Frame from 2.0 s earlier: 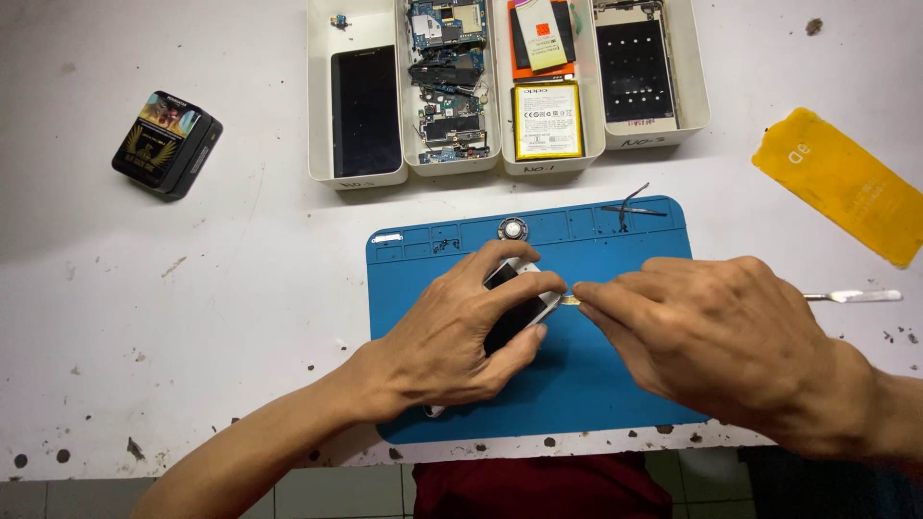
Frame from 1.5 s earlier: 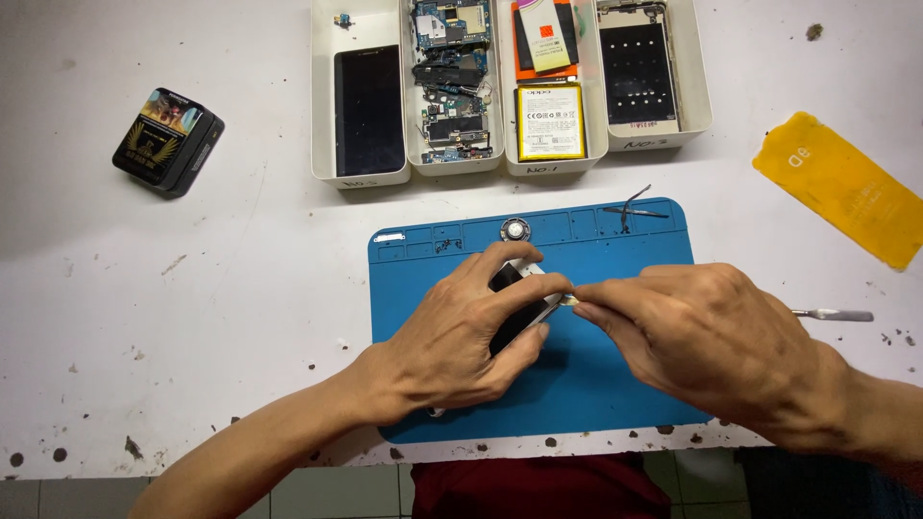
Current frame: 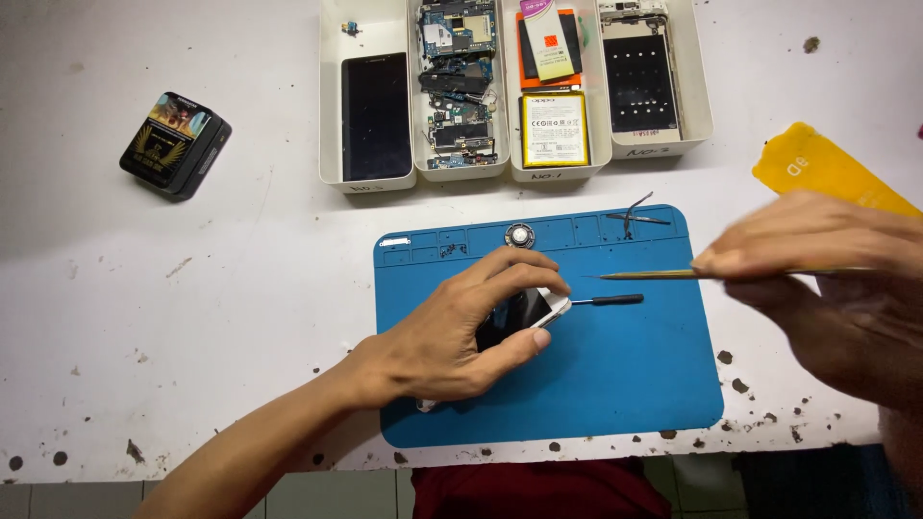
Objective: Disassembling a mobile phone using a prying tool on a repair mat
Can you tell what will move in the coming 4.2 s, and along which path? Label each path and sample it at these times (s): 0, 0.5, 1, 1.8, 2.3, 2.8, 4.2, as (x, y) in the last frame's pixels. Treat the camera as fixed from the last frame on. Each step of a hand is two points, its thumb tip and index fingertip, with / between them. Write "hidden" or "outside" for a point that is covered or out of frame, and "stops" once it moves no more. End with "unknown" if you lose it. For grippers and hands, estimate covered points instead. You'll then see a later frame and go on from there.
gold metal prying tool: (750, 272) (742, 296) (741, 312) (757, 293) (724, 368) (749, 351) (739, 333)
right hand: (726, 277)/(726, 269) (866, 307)/(853, 293) (816, 368)/(816, 320) (719, 295)/(791, 307) (726, 366)/(679, 365) (773, 365)/(792, 380) (620, 322)/(593, 299)

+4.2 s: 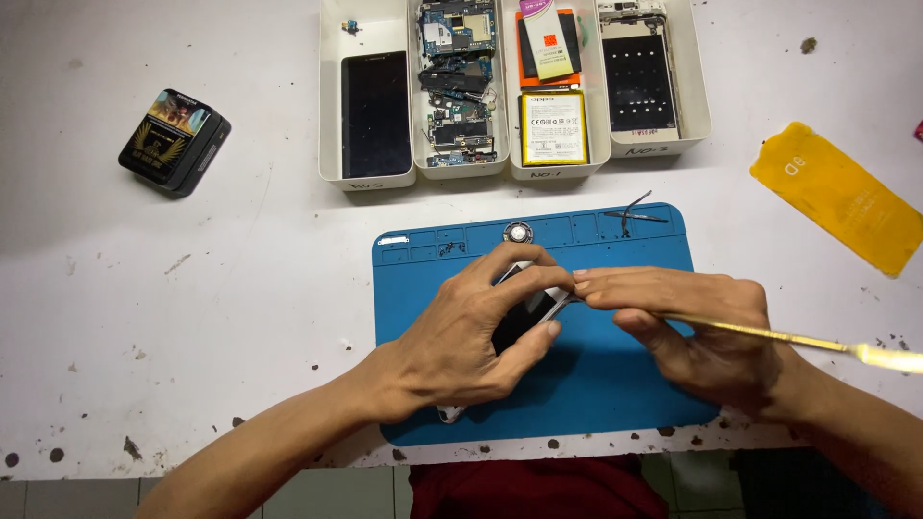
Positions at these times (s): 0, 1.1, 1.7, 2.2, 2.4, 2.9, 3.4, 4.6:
white smartphone with cracked black screen: (506, 332) (501, 331) (505, 331) (508, 324) (500, 319) (484, 325) (487, 295) (485, 272)
gold metal prying tool: (736, 329) (722, 262) (738, 371) (708, 225) (698, 230) (669, 333) (657, 314) (669, 211)
left hand: (551, 329)/(576, 286) (553, 338)/(574, 292) (558, 338)/(573, 289) (519, 274)/(530, 244) (507, 268)/(514, 238) (491, 255)/(495, 237) (469, 248)/(472, 226) (483, 219)/(484, 200)
right hand: (618, 319)/(591, 296) (628, 286)/(593, 300) (617, 348)/(590, 325) (627, 250)/(590, 233) (642, 253)/(598, 225) (616, 333)/(599, 305) (585, 294)/(551, 247) (512, 257)/(577, 217)

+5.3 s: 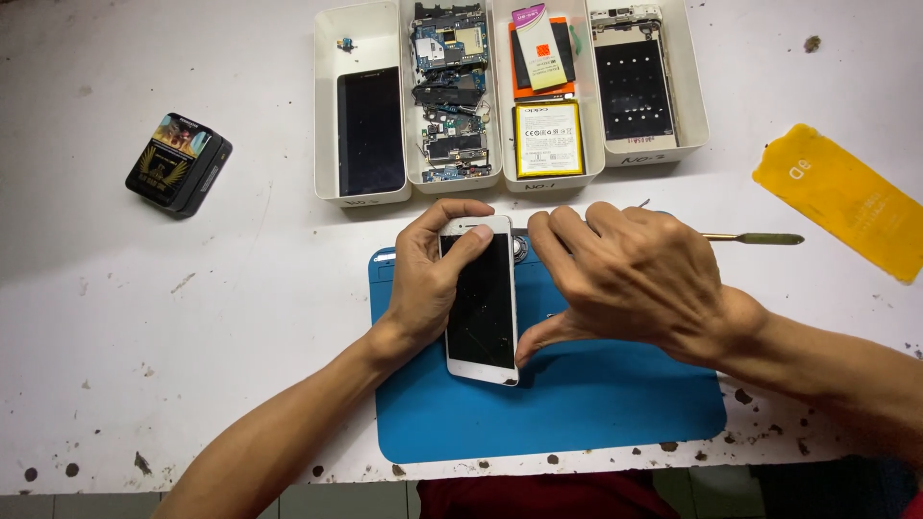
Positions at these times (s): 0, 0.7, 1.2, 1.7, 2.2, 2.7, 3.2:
white smartphone with cracked black screen: (480, 303) (482, 310) (481, 312) (472, 288) (470, 288) (459, 290) (470, 299)
gold metal prying tool: (658, 235) (666, 244) (666, 246) (619, 252) (620, 256) (615, 269) (629, 243)
left hand: (487, 227)/(493, 213) (495, 236)/(500, 221) (494, 237)/(499, 222) (468, 220)/(472, 203) (466, 221)/(471, 204) (455, 226)/(456, 208) (466, 240)/(468, 222)
right hand: (495, 367)/(574, 250) (494, 359)/(557, 234) (492, 362)/(553, 238) (500, 390)/(520, 202) (497, 374)/(515, 208) (494, 371)/(504, 254) (531, 249)/(522, 230)

